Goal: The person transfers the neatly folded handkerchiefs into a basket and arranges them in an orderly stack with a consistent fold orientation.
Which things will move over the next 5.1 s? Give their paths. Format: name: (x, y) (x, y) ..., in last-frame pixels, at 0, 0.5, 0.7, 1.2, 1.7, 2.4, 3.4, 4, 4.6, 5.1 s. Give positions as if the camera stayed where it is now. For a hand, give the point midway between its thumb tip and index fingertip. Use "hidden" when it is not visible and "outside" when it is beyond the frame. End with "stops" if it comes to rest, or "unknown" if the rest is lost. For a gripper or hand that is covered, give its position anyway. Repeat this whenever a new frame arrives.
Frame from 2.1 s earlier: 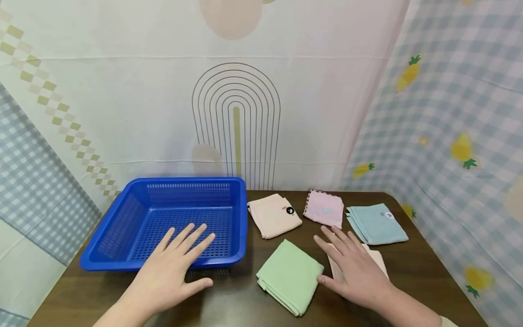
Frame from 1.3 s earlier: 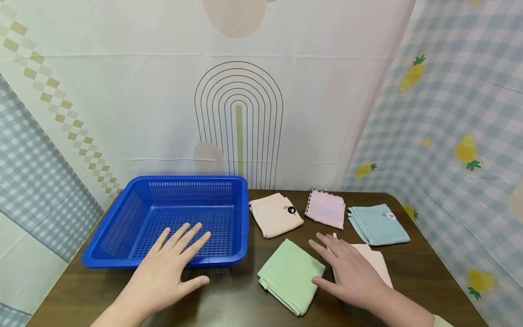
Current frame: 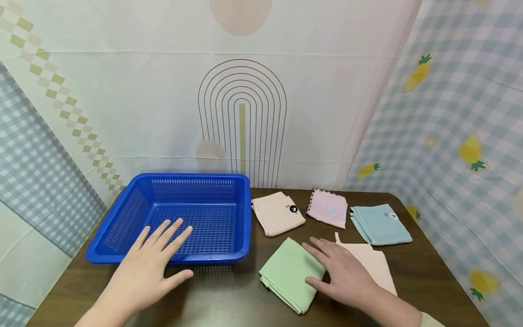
left hand: (196, 248) (189, 246) (185, 246) (179, 245) (173, 244) (165, 240) (152, 234) (149, 233) stops
right hand: (306, 261) (304, 261) (302, 260) (301, 259) (298, 260) (292, 260) stops

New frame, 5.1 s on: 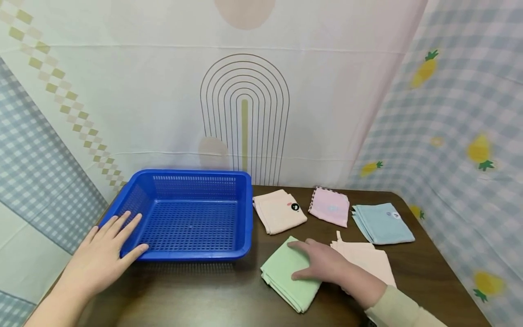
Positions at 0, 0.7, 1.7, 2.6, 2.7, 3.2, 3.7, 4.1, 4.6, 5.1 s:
folded light green handkerchief: (293, 273) (294, 274) (294, 273) (295, 268) (295, 267) (297, 257) (297, 255) (298, 251) (299, 243) (299, 235)
right hand: (291, 260) (291, 262) (293, 262) (299, 258) (299, 257) (302, 248) (302, 246) (303, 242) (306, 235) (306, 227)

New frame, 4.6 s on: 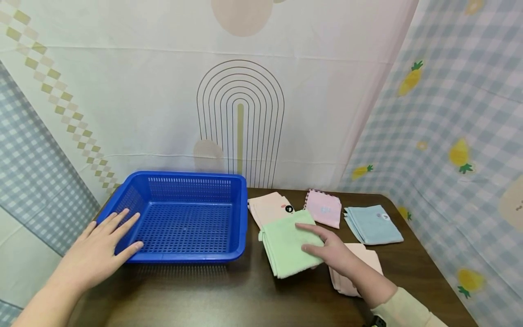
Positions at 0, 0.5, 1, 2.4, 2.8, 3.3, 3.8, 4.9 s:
folded light green handkerchief: (293, 243) (292, 236) (291, 229) (282, 217) (277, 215) (271, 216) (263, 215) (250, 213)
right hand: (299, 235) (300, 228) (300, 221) (292, 210) (287, 209) (280, 210) (273, 209) (260, 207)

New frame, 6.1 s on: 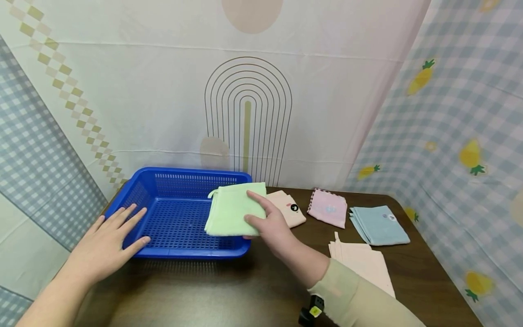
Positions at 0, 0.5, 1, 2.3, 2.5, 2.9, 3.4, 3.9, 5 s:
folded light green handkerchief: (238, 210) (232, 210) (225, 209) (215, 208) (212, 208) (209, 209) (204, 211) stops
right hand: (248, 203) (241, 203) (234, 203) (222, 201) (220, 201) (216, 202) (211, 204) stops

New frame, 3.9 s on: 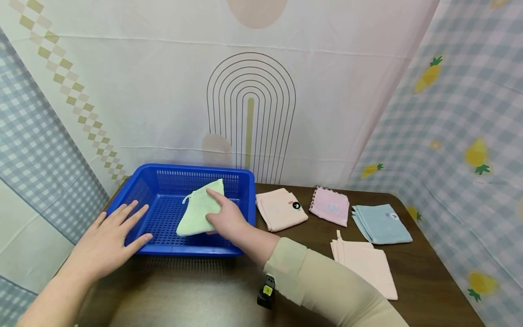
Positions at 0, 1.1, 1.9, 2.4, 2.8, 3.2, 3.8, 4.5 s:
folded light green handkerchief: (203, 209) (206, 211) (208, 215) (208, 217) stops
right hand: (209, 202) (212, 205) (217, 208) (213, 212) (215, 209) (219, 204) (219, 200) (215, 197)

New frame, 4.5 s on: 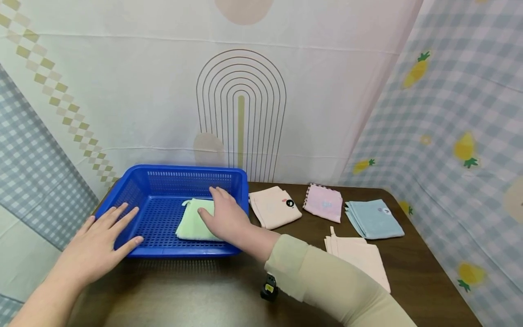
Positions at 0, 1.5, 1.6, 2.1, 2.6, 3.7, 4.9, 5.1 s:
right hand: (207, 198) (226, 206) (228, 208) (238, 215) (253, 222) (285, 242) (310, 255) (314, 258)

